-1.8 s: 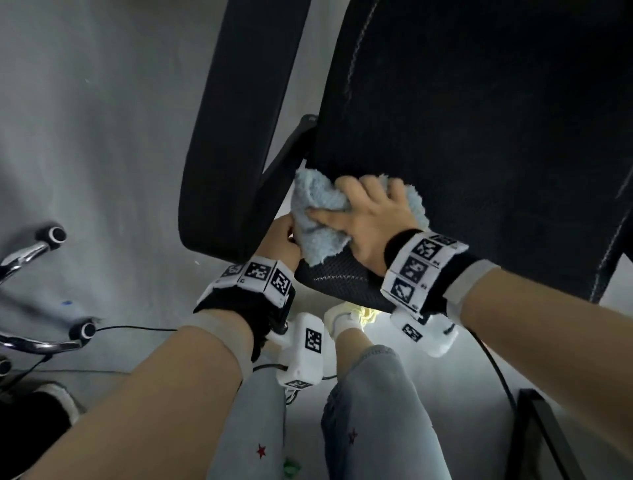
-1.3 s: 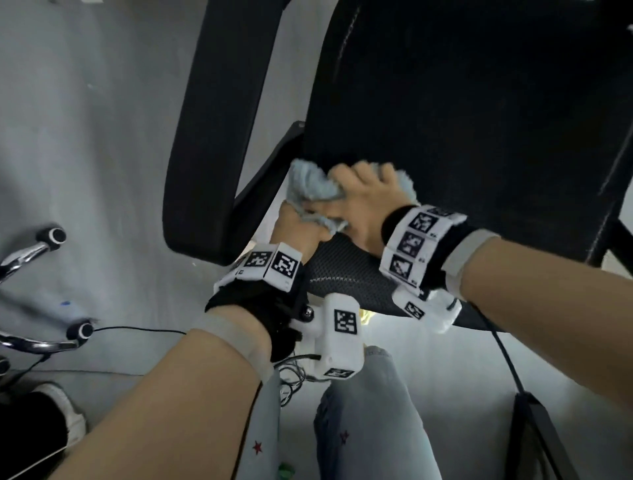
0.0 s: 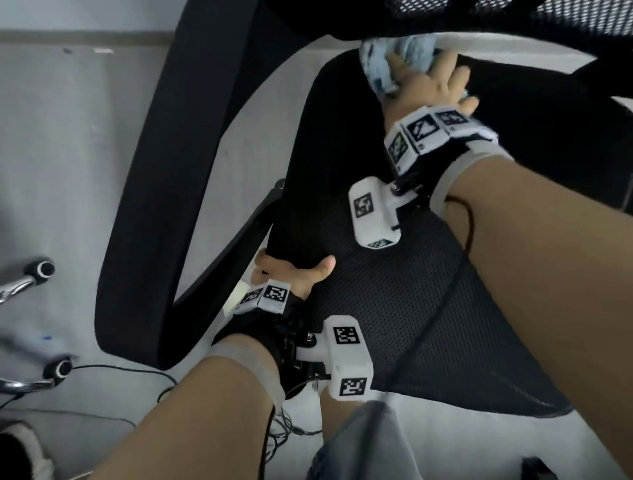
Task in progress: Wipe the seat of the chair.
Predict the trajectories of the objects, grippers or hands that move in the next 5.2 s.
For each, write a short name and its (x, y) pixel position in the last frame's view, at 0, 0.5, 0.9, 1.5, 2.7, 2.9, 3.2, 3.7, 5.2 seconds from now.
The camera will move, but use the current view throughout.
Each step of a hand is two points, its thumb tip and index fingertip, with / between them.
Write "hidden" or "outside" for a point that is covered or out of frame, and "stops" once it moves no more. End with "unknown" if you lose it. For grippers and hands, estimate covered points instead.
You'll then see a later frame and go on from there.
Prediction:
light blue fluffy cloth: (401, 61) (408, 147) (347, 279) (387, 350) (309, 327) (350, 336) (297, 233) (410, 311) (499, 358)
left hand: (330, 254)/(262, 254) (314, 284)/(269, 255) (293, 304)/(294, 319) (259, 302)/(280, 311) (215, 259)/(263, 272) (214, 268)/(258, 278) (213, 260)/(264, 278) (318, 295)/(284, 244) (417, 352)/(407, 278)
right hand: (388, 96)/(395, 59) (408, 186)/(403, 134) (362, 297)/(321, 267) (409, 384)/(359, 350) (315, 343)/(284, 316) (355, 366)/(324, 336) (295, 259)/(273, 220) (419, 345)/(409, 294) (487, 395)/(500, 344)

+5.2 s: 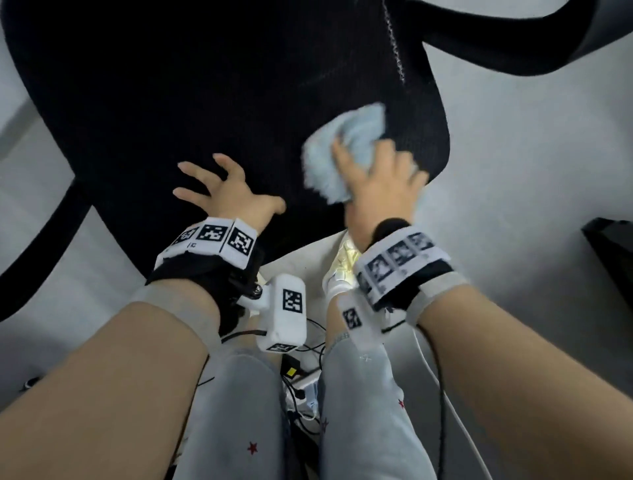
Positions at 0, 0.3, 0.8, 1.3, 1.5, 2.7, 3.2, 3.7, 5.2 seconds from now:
light blue fluffy cloth: (346, 153) (405, 126) (438, 86) (369, 66) (303, 86) (350, 98) (368, 55) (368, 48) (346, 54)
left hand: (276, 206)/(225, 154) (326, 186)/(221, 154) (328, 192)/(220, 150) (285, 182)/(187, 118) (288, 184)/(191, 112) (284, 226)/(195, 148) (312, 180)/(239, 79) (312, 170)/(225, 82) (317, 156)/(212, 70)
right hand: (363, 194)/(339, 141) (411, 170)/(405, 101) (437, 123)/(444, 58) (398, 103)/(373, 35) (313, 121)/(299, 67) (363, 140)/(350, 68) (365, 92)/(383, 16) (365, 89)/(375, 17) (357, 102)/(340, 28)

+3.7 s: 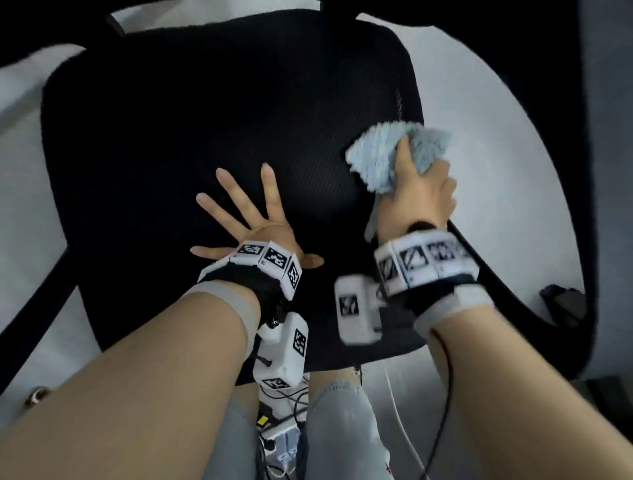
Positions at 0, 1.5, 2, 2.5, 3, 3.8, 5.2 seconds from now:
light blue fluffy cloth: (396, 156) (375, 158) (384, 125) (415, 198) (395, 188) (203, 172) (212, 145)
left hand: (327, 252)/(254, 164) (334, 240)/(245, 155) (341, 236)/(254, 161) (344, 236)/(248, 160) (257, 270)/(148, 213) (205, 271)/(129, 225) (192, 191)/(108, 145)
right hand: (389, 191)/(405, 131) (380, 200)/(373, 135) (385, 164)/(389, 96) (398, 222)/(434, 180) (368, 219)/(395, 167) (232, 181)/(188, 146) (235, 165)/(206, 118)

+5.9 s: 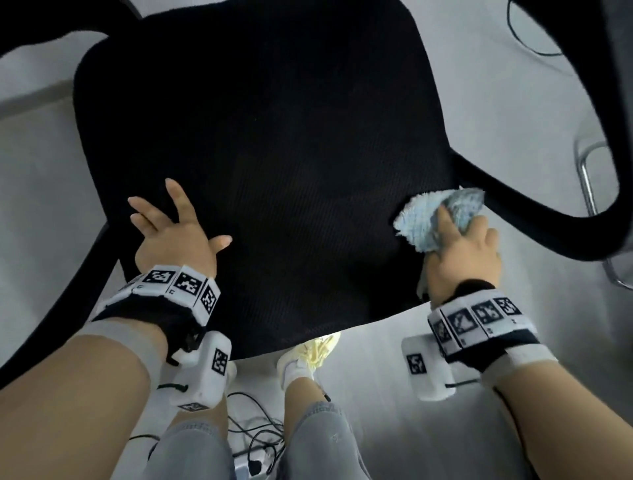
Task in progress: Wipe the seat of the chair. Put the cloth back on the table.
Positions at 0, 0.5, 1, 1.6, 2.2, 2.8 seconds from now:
light blue fluffy cloth: (438, 218) (434, 207) (245, 249) outside hidden outside
left hand: (229, 232)/(166, 178) (230, 236)/(167, 187) (200, 244)/(172, 183) outside unknown
right hand: (434, 251)/(443, 203) (424, 237)/(443, 190) (251, 278)/(240, 232) outside unknown

